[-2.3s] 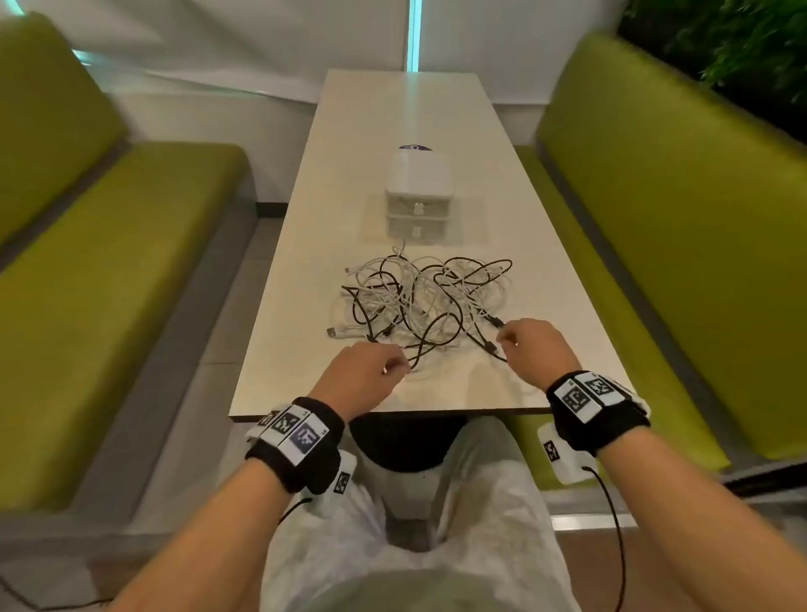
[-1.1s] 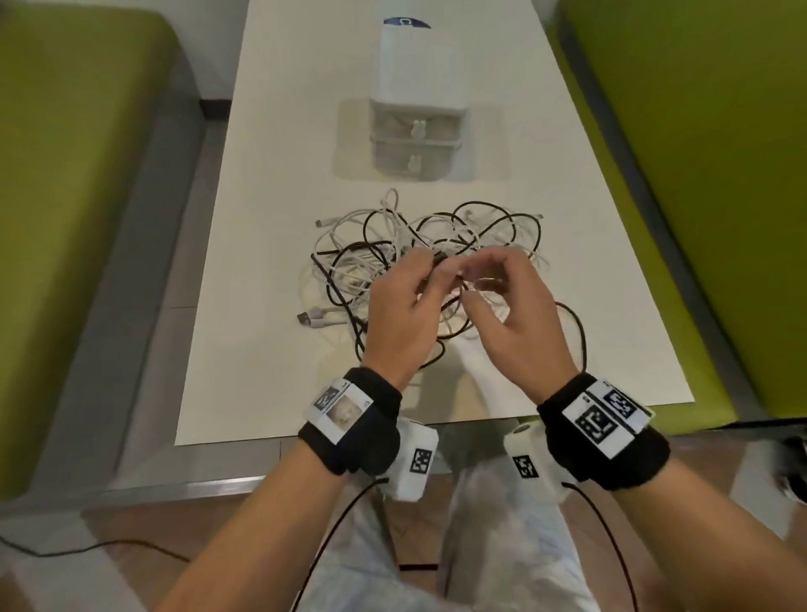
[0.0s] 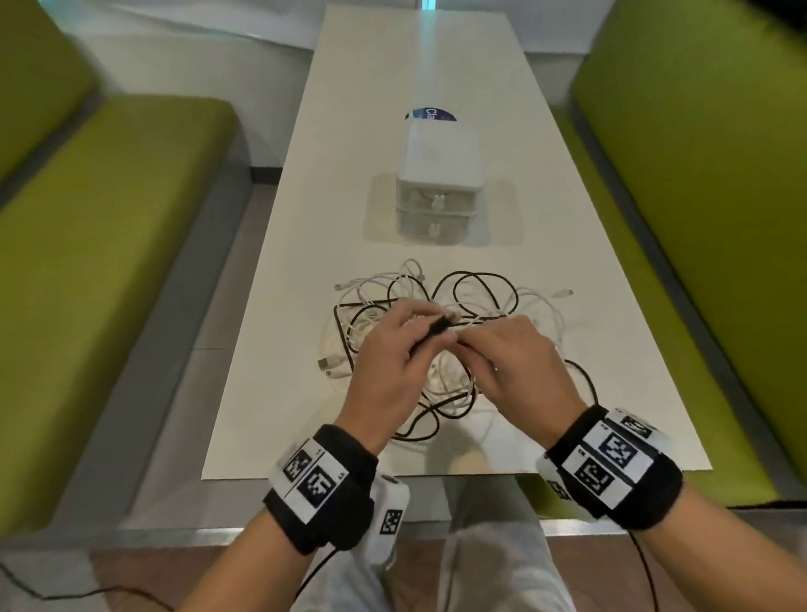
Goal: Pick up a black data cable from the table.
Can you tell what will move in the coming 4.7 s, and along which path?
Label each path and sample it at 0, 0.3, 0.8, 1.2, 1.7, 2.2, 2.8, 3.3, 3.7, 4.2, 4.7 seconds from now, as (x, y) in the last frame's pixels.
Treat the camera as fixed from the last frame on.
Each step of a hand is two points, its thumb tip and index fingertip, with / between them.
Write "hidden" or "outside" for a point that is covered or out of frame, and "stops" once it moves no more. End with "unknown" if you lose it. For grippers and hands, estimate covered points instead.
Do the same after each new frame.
black data cable: (435, 329) (431, 323) (376, 299) (435, 338) (389, 276) (460, 340) (414, 306) (385, 315) (439, 328) (406, 275) (449, 302)
left hand: (449, 329)/(461, 321) (439, 321)/(432, 344) (345, 285)/(362, 285) (440, 341)/(438, 341) (355, 278)/(373, 274) (457, 346)/(472, 323) (414, 301)/(421, 293) (368, 285)/(373, 282) (430, 330)/(421, 339) (386, 260)/(395, 257) (439, 306)/(430, 318)
right hand: (456, 344)/(451, 341) (446, 355)/(468, 375) (440, 339)/(466, 362) (434, 352)/(453, 368) (438, 329)/(457, 348) (447, 353)/(464, 371) (423, 351)/(451, 365) (427, 331)/(450, 346) (431, 336)/(444, 353) (437, 313)/(454, 335) (431, 330)/(437, 335)

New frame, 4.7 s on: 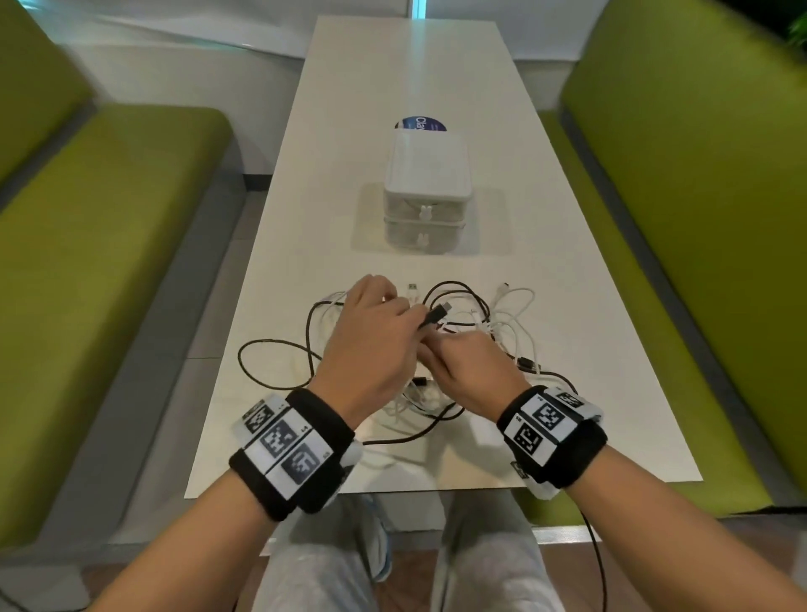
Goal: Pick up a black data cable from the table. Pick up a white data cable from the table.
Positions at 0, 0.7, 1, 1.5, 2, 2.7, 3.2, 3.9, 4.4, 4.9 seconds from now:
black data cable: (432, 317) (393, 256) (478, 332) (452, 275) (386, 265) (374, 435) (336, 449) (308, 473) (306, 432) (297, 447)
left hand: (423, 321)/(414, 332) (391, 254)/(411, 252) (464, 342)/(468, 311) (432, 266)/(463, 238) (385, 255)/(410, 237) (418, 357)/(455, 350) (376, 303)/(424, 322) (335, 302)/(391, 322) (304, 280)/(379, 306) (282, 268)/(357, 291)
right hand: (415, 345)/(423, 348) (436, 313)/(444, 346) (441, 342)/(445, 341) (440, 310)/(463, 343) (439, 364)/(450, 400) (407, 446)/(414, 467) (368, 452)/(378, 452) (466, 540)/(477, 534) (336, 472)/(320, 436) (367, 475)/(340, 421)

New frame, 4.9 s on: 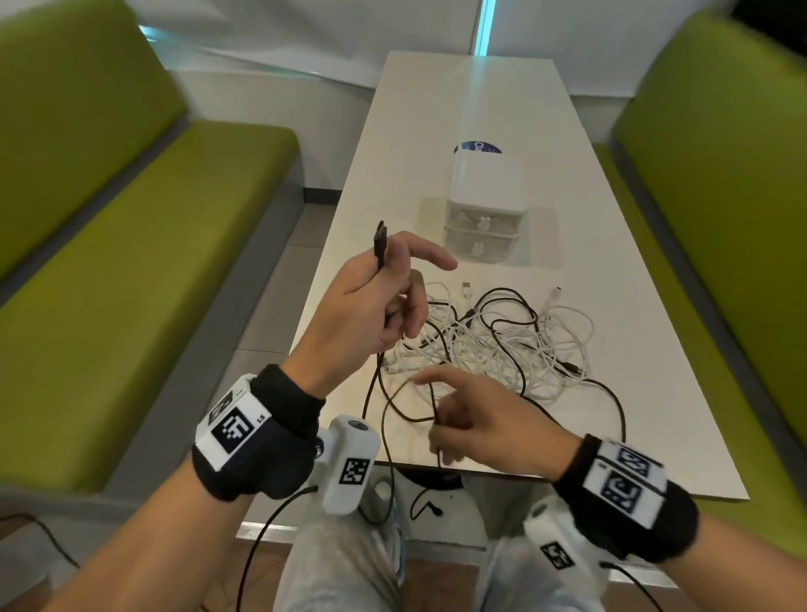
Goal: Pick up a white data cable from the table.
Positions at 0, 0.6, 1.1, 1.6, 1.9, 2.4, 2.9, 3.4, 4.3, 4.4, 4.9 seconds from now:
black data cable: (382, 391) (455, 410) (442, 404) (431, 407) (453, 410) (454, 417) (459, 422) (458, 419) (435, 431) (432, 432) (440, 435)
black USB cable: (507, 353) (507, 353) (507, 353) (507, 353) (564, 355) (576, 344) (540, 313) (495, 294) (484, 336) (488, 331) (485, 327)
left hand: (403, 234)/(450, 263) (497, 283)/(459, 358) (448, 283)/(455, 348) (446, 301)/(452, 331) (474, 304)/(477, 352) (481, 311)/(486, 365) (527, 316)/(532, 315) (491, 299)/(494, 339) (476, 294)/(457, 352) (474, 297)/(451, 354) (484, 293)/(472, 334)
right hand: (428, 435)/(407, 386) (540, 374)/(546, 388) (523, 392)/(521, 388) (578, 353)/(562, 359) (566, 363)/(568, 355) (578, 353)/(570, 350) (539, 319)/(532, 281) (500, 340)/(488, 321) (485, 348)/(514, 357) (490, 340)/(518, 351) (480, 342)/(514, 342)

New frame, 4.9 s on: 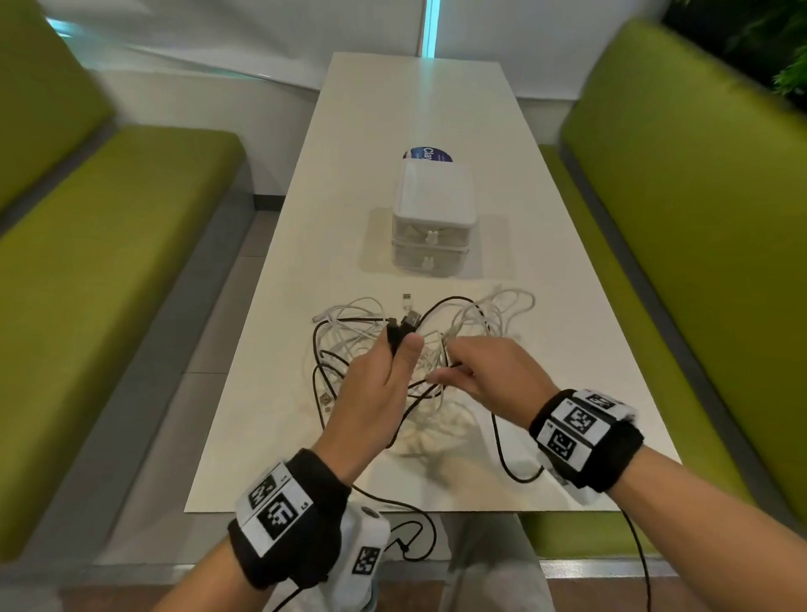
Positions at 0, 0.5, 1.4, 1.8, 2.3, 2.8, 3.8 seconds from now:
black data cable: (378, 500) (378, 500) (323, 465) (411, 325) (438, 354) (385, 335) (402, 317)
black USB cable: (422, 372) (427, 388) (392, 331) (437, 333) (453, 362) (420, 343) (460, 345)
left hand: (422, 330)/(413, 375) (404, 335)/(430, 348) (320, 301)/(343, 351) (410, 323)/(433, 275) (436, 361)/(434, 373) (419, 320)/(412, 354) (450, 300)/(453, 350)
right hand: (427, 374)/(464, 369) (456, 369)/(459, 376) (448, 343)/(465, 364) (435, 344)/(455, 371) (436, 367)/(469, 393) (435, 326)/(450, 346) (430, 351)/(449, 376)

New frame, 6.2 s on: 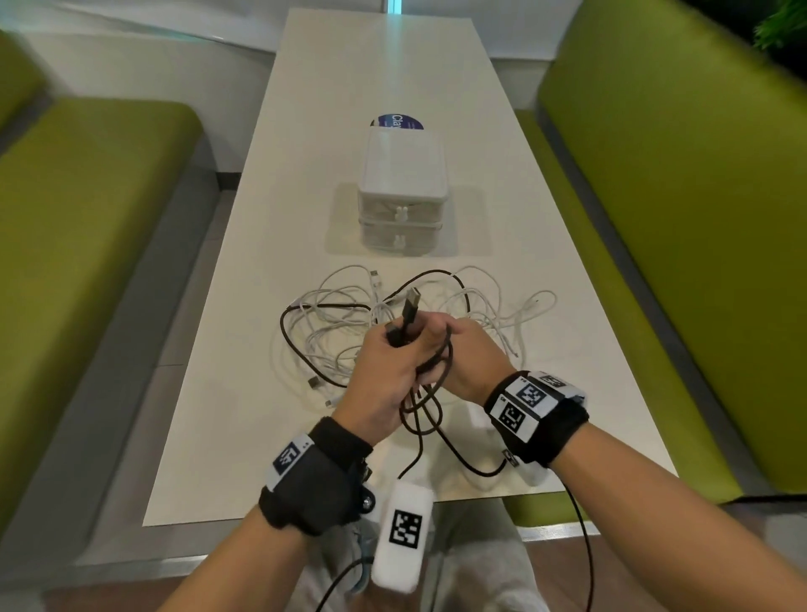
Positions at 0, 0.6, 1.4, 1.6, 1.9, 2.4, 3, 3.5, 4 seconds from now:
black data cable: (410, 404) (338, 405) (289, 484) (294, 492) (293, 480) (308, 493) (289, 483) (316, 487) (290, 415)
black USB cable: (435, 372) (382, 352) (360, 415) (359, 425) (344, 428) (351, 407) (301, 468) (334, 468) (295, 412)
left hand: (453, 315)/(460, 329) (397, 284)/(416, 316) (357, 339)/(381, 377) (362, 358)/(381, 389) (327, 326)/(358, 359) (337, 323)/(381, 354) (303, 307)/(337, 375) (337, 299)/(353, 386) (266, 273)/(312, 330)
right hand: (404, 349)/(394, 319) (407, 318)/(417, 316) (389, 461)/(395, 467) (411, 495)/(411, 500) (450, 516)/(423, 488) (324, 445)/(316, 441) (332, 464)/(325, 379) (334, 483)/(337, 473) (369, 327)/(363, 330)

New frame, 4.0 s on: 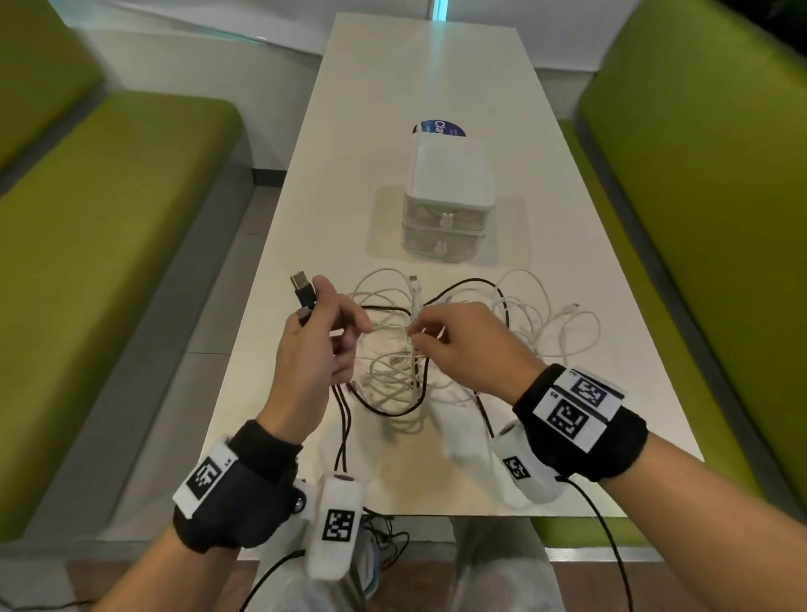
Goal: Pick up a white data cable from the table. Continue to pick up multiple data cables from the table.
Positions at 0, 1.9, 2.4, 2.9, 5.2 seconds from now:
black data cable: (342, 416) (437, 425) (408, 327) (397, 334) (378, 417)
black USB cable: (347, 414) (462, 388) (416, 306) (403, 315) (398, 421)
white data cable: (414, 334) (552, 382) (450, 354) (465, 366) (437, 416)
left hand: (327, 274)/(365, 332) (549, 350)/(484, 444) (456, 291)/(456, 304) (424, 303)/(445, 290) (394, 303)/(441, 346)

